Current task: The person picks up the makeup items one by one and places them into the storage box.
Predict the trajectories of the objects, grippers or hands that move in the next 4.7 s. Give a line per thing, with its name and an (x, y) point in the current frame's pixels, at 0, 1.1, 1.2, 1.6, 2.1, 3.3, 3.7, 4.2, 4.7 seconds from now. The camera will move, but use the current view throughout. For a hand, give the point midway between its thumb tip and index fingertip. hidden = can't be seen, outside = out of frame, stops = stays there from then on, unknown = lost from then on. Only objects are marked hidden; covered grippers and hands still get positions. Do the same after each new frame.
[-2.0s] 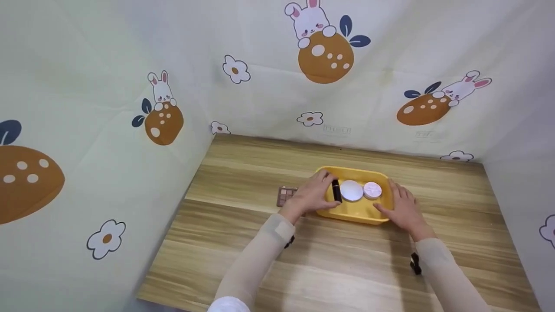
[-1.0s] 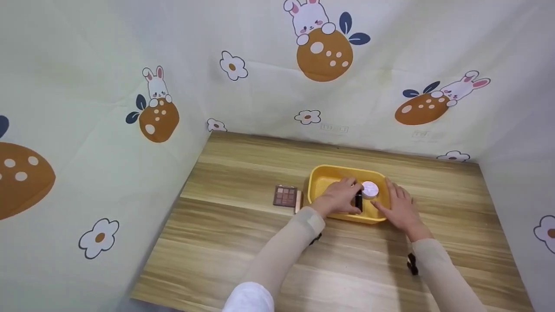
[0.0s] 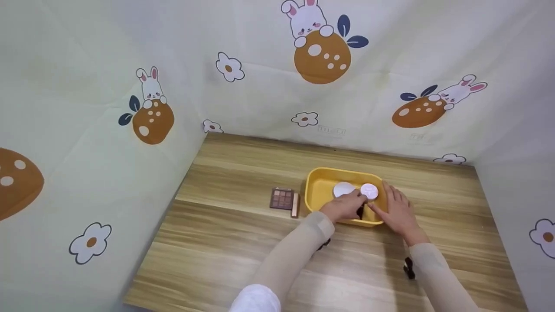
left hand: (360, 213) (362, 210) (360, 210) (361, 209) (353, 198) (309, 171) (297, 174) (289, 184) (284, 191)

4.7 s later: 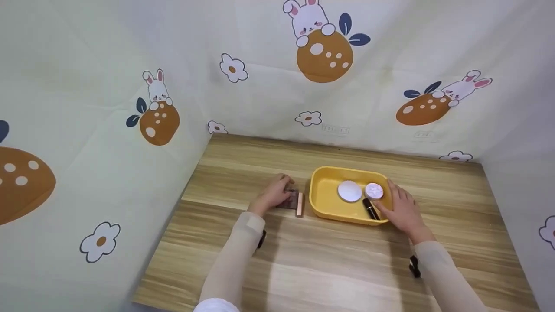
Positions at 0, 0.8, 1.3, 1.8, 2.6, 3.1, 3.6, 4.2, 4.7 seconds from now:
brown eyeshadow palette: (289, 200) (289, 197) (290, 198) (291, 199) (292, 199) (291, 197) (291, 196) (291, 193) (294, 188)

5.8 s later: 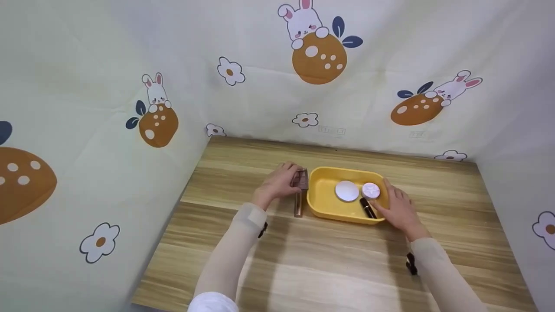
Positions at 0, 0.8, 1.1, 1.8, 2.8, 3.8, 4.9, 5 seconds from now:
brown eyeshadow palette: (299, 179) (310, 178) (315, 179) (326, 182) (331, 191) stops
left hand: (298, 182) (309, 180) (313, 182) (324, 185) (326, 193) stops

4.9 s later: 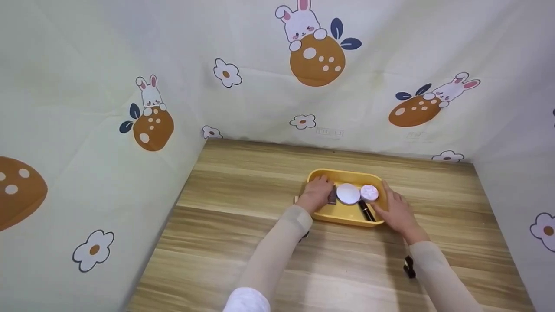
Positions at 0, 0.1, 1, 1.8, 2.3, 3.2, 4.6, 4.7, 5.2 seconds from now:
left hand: (325, 194) (326, 193) (317, 176) (302, 179) (296, 188) (295, 198) (297, 206) stops

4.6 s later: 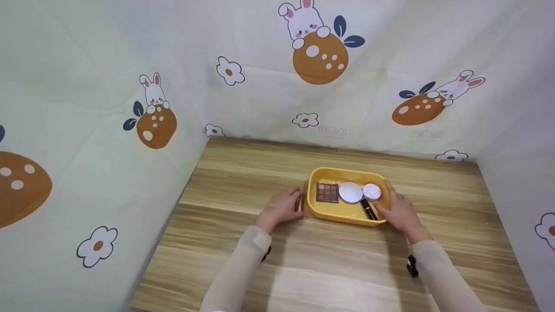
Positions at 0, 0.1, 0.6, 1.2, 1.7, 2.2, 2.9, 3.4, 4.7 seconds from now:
rose-gold lipstick tube: (299, 205) (299, 205) (299, 206) (299, 206) (299, 205) (298, 201) (295, 194) (295, 187) (316, 180)
left hand: (300, 204) (300, 205) (300, 208) (300, 208) (299, 207) (297, 204) (295, 195) (295, 189) (316, 182)

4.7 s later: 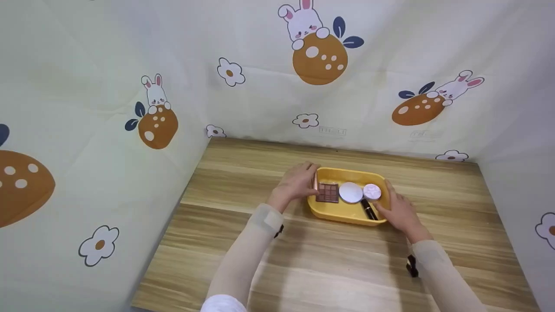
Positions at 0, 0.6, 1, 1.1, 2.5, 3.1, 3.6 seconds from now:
rose-gold lipstick tube: (316, 180) (333, 187) (340, 192) (341, 195) (341, 206) stops
left hand: (316, 182) (334, 188) (340, 195) (341, 198) (340, 208) stops

